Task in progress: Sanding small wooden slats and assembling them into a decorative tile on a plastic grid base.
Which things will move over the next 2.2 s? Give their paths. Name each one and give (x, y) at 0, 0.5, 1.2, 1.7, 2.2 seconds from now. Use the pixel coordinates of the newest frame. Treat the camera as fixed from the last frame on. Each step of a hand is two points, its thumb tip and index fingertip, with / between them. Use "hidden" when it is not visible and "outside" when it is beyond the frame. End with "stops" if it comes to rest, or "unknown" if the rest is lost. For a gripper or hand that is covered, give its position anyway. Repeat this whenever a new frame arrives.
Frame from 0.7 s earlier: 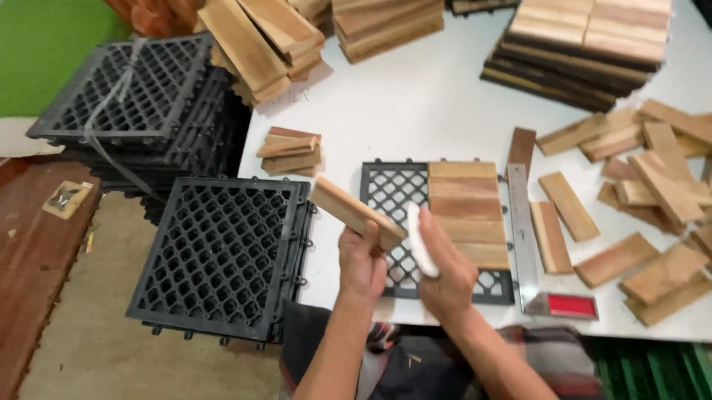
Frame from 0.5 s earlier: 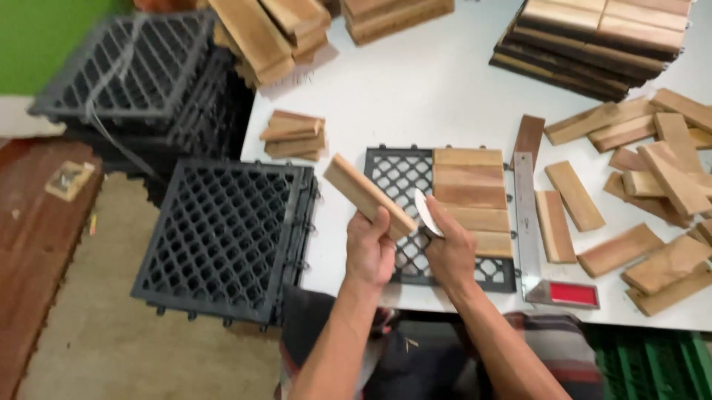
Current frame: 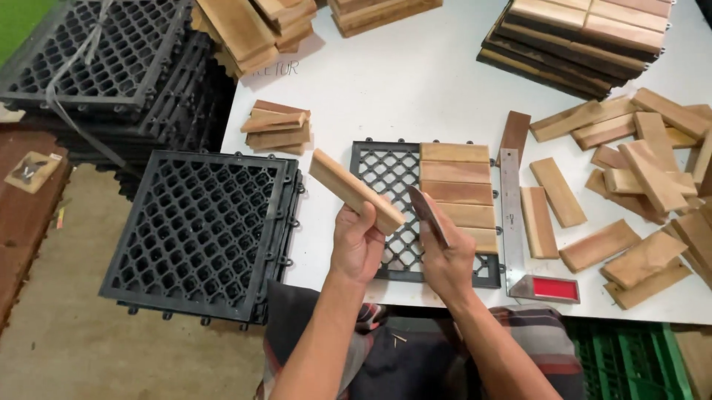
light wooden slat: (356, 191) (367, 197) (360, 196) (405, 213) (451, 273)
round sanding disc: (429, 217) (436, 226) (426, 229) (532, 245) (532, 245)
left hand: (372, 204)/(371, 196) (388, 212)/(382, 201) (374, 199)/(372, 196) (406, 213)/(410, 195) (422, 288)/(413, 268)
right hand: (427, 225)/(422, 201) (436, 235)/(422, 240) (424, 235)/(418, 209) (409, 253)/(422, 213) (476, 287)/(470, 259)

